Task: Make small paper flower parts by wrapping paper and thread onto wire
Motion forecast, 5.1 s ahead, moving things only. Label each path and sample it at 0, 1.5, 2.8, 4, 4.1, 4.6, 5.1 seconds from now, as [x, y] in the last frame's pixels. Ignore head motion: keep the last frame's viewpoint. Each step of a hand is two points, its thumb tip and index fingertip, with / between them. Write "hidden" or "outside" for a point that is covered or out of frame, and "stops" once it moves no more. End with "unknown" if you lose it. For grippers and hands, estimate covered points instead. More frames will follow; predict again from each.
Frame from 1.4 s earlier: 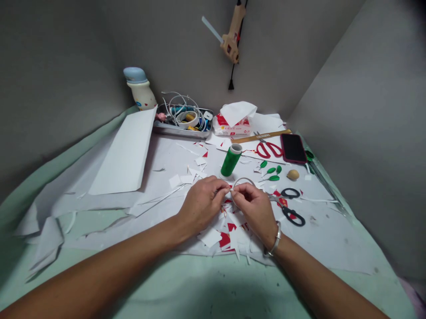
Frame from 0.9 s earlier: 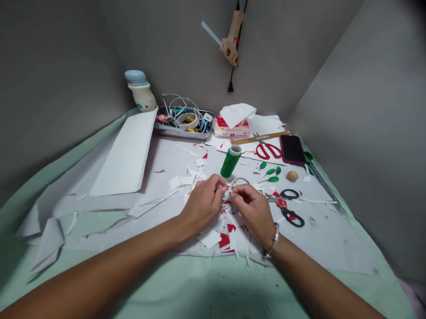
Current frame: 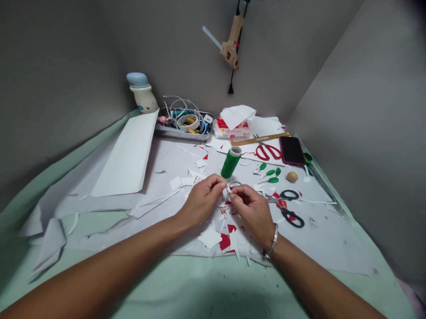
black-handled scissors: [285, 206] [281, 204] [285, 219] [261, 205] [263, 205] [255, 204] [255, 205]
left hand: [226, 184]/[226, 192] [227, 188]/[226, 188] [226, 191]/[224, 189] [223, 194]/[226, 188] [223, 195]/[226, 187] stops
right hand: [233, 197]/[229, 196] [297, 211]/[286, 206] [295, 222]/[282, 218] [271, 215]/[254, 201] [272, 214]/[255, 201] [264, 214]/[248, 199] [264, 215]/[249, 202]

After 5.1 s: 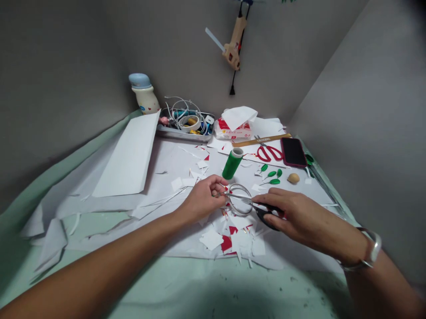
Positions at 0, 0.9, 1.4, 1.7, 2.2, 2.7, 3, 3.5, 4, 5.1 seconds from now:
black-handled scissors: [258, 207] [271, 205] [277, 205] [283, 205] stops
coil of silver wire: [239, 199] [239, 199] [248, 194] hidden hidden hidden hidden hidden hidden hidden
left hand: [225, 200]/[228, 188] [229, 197]/[227, 186] [224, 195]/[225, 184] [225, 204]/[232, 193] [228, 194]/[230, 191] [228, 190]/[228, 190] [226, 186]/[226, 184] [223, 185]/[225, 183] [226, 181]/[226, 185] [227, 181]/[224, 184]
right hand: [267, 217]/[251, 204] [272, 204]/[273, 208] [248, 206]/[251, 209] [226, 192]/[218, 183] [232, 189]/[226, 189] [240, 189]/[237, 195] [236, 188]/[236, 184] [231, 187]/[227, 186] [230, 187]/[226, 185] [235, 184]/[232, 187]

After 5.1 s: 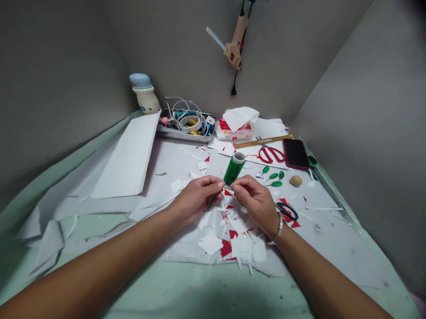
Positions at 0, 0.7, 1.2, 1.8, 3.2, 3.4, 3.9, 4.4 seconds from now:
green thread-wrapped leaf on wire: [211, 202] [216, 210] [214, 213] [217, 213] [225, 221] [225, 221] [231, 224] [213, 211]
left hand: [228, 184]/[224, 187] [232, 198]/[226, 191] [231, 202]/[226, 192] [232, 198]/[228, 193] [235, 198]/[228, 200] [235, 200]/[227, 201] [235, 198]/[230, 202] [230, 190]/[237, 195]
right hand: [235, 187]/[232, 190] [237, 186]/[234, 189] [237, 186]/[234, 187] [240, 183]/[237, 187] [245, 178]/[242, 183] stops

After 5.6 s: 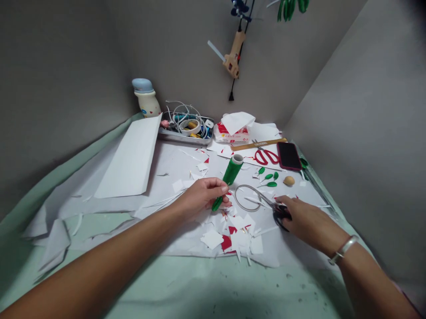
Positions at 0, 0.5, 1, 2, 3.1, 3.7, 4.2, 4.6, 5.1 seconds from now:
black-handled scissors: [276, 209] [287, 211] [252, 199] [243, 198] [245, 198] [236, 215] [236, 219] stops
green thread-wrapped leaf on wire: [217, 203] [200, 196] [199, 190] [214, 200] [206, 193] [214, 188] [224, 203] [230, 194] [231, 199]
left hand: [232, 188]/[226, 191] [215, 176]/[212, 182] [211, 172]/[209, 175] [230, 184]/[225, 190] [221, 175]/[221, 180] [225, 177]/[225, 183] [232, 186]/[232, 183] [232, 188]/[228, 194] [235, 192]/[231, 195]
right hand: [288, 217]/[278, 204] [290, 217]/[278, 204] [267, 205]/[237, 199] [253, 199]/[232, 199] [251, 201]/[234, 202] [244, 217]/[237, 207] [234, 203]/[229, 204] [244, 199]/[235, 191] [233, 204]/[230, 208]

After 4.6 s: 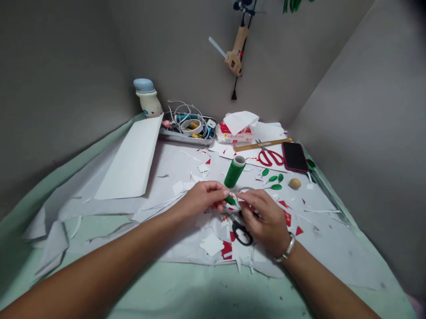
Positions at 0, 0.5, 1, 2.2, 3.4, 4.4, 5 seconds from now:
black-handled scissors: [238, 227] [238, 227] [238, 227] [238, 227] [238, 227] [224, 216] [235, 204]
green thread-wrapped leaf on wire: [230, 200] [232, 205] [230, 207] [228, 200] [265, 174] stops
left hand: [233, 193]/[229, 199] [236, 198]/[232, 200] [236, 198]/[229, 208] [230, 184]/[230, 195] [216, 176]/[218, 179] [210, 171]/[211, 174] [207, 172]/[207, 171]
right hand: [246, 205]/[236, 196] [234, 210]/[231, 214] [232, 213]/[228, 217] [231, 211]/[232, 216] [259, 185]/[260, 192] [216, 246]/[213, 230] [224, 222]/[217, 211]

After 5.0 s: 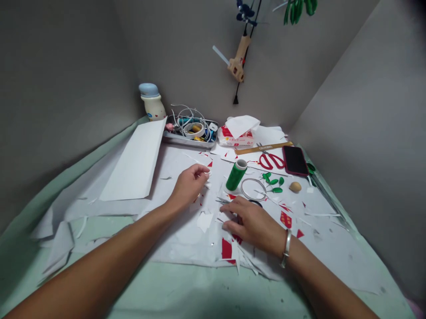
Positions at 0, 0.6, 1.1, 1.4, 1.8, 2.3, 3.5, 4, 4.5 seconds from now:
black-handled scissors: [238, 206] [250, 213] stops
coil of silver wire: [254, 189] [252, 188] [253, 188] [254, 189] [253, 188] [258, 182] [247, 187] stops
small white paper piece: hidden hidden [195, 196] [198, 190] [231, 191] [230, 192] [240, 200] stops
left hand: [210, 175]/[210, 174] [199, 185]/[195, 188] [187, 206]/[186, 209] [195, 196]/[189, 201] [231, 190]/[231, 192] [230, 192]/[230, 195] [235, 203]/[240, 205] [233, 204]/[239, 205] [233, 205]/[239, 207]
right hand: [227, 224]/[220, 213] [249, 190]/[245, 193] [254, 189]/[250, 191] [250, 192]/[246, 193] [244, 194]/[244, 192] [259, 186]/[257, 183] [247, 199]/[242, 199] [245, 201]/[240, 199] [243, 201]/[238, 200]

